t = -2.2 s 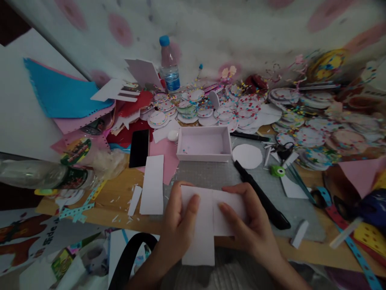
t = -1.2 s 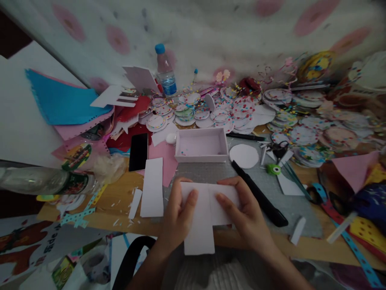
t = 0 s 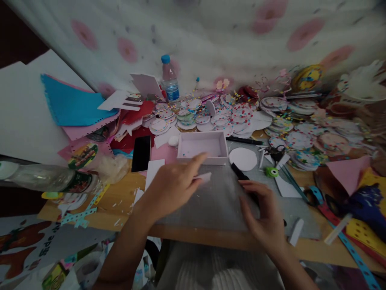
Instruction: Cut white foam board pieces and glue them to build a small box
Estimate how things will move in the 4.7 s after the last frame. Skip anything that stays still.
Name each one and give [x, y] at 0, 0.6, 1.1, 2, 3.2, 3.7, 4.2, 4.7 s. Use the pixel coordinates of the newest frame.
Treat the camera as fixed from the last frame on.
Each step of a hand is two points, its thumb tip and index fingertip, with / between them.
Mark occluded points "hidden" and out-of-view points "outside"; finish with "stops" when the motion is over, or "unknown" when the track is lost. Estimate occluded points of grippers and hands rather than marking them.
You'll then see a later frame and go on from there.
L-shaped white foam board piece: [202, 177] [214, 186] [213, 188] [207, 205] [205, 202] [210, 201] [206, 193] [208, 208]
black utility knife: [249, 184] [249, 184] [249, 184] [257, 189] [256, 196] [247, 200] [254, 189] [239, 225]
left hand: [198, 179]/[208, 154] [202, 196]/[210, 177] [197, 198]/[183, 168] [196, 195]/[198, 186] [201, 225]/[208, 181] [211, 226]/[207, 174] [195, 197]/[199, 193] [195, 216]/[206, 204]
right hand: [240, 199]/[244, 189] [229, 193]/[228, 190] [228, 193]/[228, 193] [252, 193]/[256, 185] [256, 197]/[252, 196] [239, 204]/[238, 197] [241, 196]/[244, 190] [236, 232]/[232, 225]

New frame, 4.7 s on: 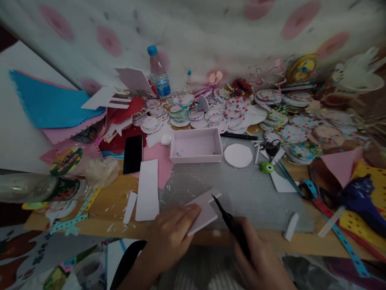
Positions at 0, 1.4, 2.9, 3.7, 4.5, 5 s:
L-shaped white foam board piece: [202, 211] [201, 210] [204, 209] [204, 207] [202, 206] [190, 205]
black utility knife: [235, 227] [229, 217] [227, 212] [223, 208] [220, 212] [220, 216]
left hand: [188, 220]/[200, 207] [183, 226]/[200, 208] [189, 220]/[203, 206] [188, 221]/[202, 206] [189, 219]/[200, 205] [185, 209]/[191, 203]
right hand: [232, 234]/[227, 226] [229, 224]/[225, 219] [226, 218]/[224, 212] [226, 216]/[223, 208] [238, 232]/[218, 202] [226, 226]/[215, 201]

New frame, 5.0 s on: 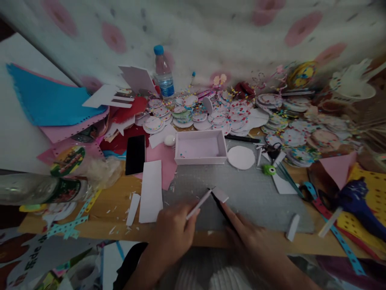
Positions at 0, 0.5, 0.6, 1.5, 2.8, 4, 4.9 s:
L-shaped white foam board piece: [198, 206] [192, 206] [193, 206] [204, 192] stops
black utility knife: [227, 217] [270, 214] [267, 205] [271, 206] stops
small white foam board offcut: [221, 195] [221, 195] [221, 195] [226, 197] [216, 201] [212, 202] [211, 205]
left hand: [193, 211]/[199, 205] [190, 191]/[190, 179] [194, 191]/[195, 178] [203, 210]/[205, 185] [205, 209]/[210, 186] stops
right hand: [232, 227]/[221, 203] [265, 219]/[261, 194] [266, 213]/[260, 191] [232, 195]/[227, 190] [223, 204]/[221, 198] [222, 214]/[212, 205] [223, 210]/[211, 207]

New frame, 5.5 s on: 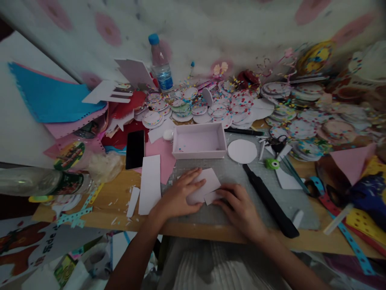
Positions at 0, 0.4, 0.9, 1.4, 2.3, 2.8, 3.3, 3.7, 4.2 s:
L-shaped white foam board piece: [204, 184] [203, 185] [204, 185] [203, 185] [203, 185] [204, 183] [203, 183] [195, 185] [195, 185]
left hand: [200, 203]/[208, 180] [200, 203]/[208, 181] [200, 205]/[207, 182] [199, 205]/[207, 182] [206, 209]/[206, 178] [206, 204]/[207, 172] [203, 209]/[204, 178] [165, 204]/[161, 188] [157, 200]/[142, 184]
right hand: [218, 200]/[215, 195] [217, 204]/[214, 195] [228, 205]/[218, 203] [219, 206]/[210, 200] [214, 200]/[216, 187] [213, 199]/[213, 187] [223, 202]/[219, 199] [222, 205]/[217, 199] [221, 207]/[218, 204]

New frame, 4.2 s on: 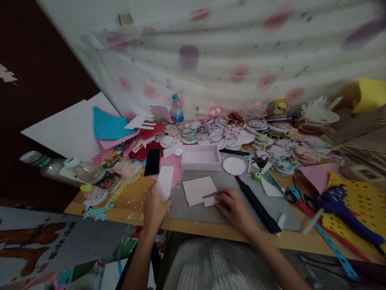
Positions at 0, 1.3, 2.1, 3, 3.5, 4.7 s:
L-shaped white foam board piece: [198, 190] [198, 190] [209, 197] [211, 200] stops
long white foam board rectangle: [164, 184] [198, 225] [184, 208] [196, 191] [199, 191] [198, 194]
small white foam board offcut: [210, 201] [222, 197] [174, 167] stops
left hand: [168, 196]/[159, 181] [175, 216]/[191, 209] [182, 202]/[180, 199] [192, 189]/[192, 179] [200, 202]/[201, 181] [195, 207]/[200, 184]
right hand: [217, 203]/[215, 201] [225, 187]/[225, 191] [216, 206]/[215, 190] [215, 209]/[215, 190] [218, 214]/[214, 192] [220, 213]/[213, 190]

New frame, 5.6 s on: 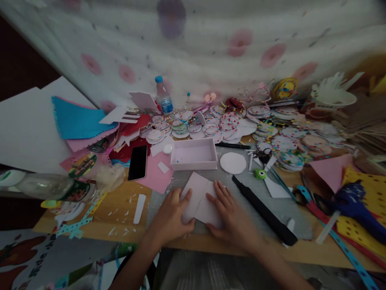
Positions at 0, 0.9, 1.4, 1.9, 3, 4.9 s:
L-shaped white foam board piece: [209, 206] [218, 194] stops
black utility knife: [265, 211] [265, 211] [252, 199] [217, 209] [198, 216] hidden
long white foam board rectangle: [192, 196] [194, 200] [176, 193] [174, 193] [183, 189] [183, 188]
left hand: [190, 219]/[194, 190] [176, 212]/[185, 203] [161, 206]/[167, 200] [161, 209]/[167, 202] [167, 207]/[176, 196] [215, 236]/[205, 225]
right hand: [212, 220]/[207, 197] [216, 183]/[216, 184] [257, 208]/[256, 203] [220, 229]/[211, 205] [198, 231]/[189, 208] unknown

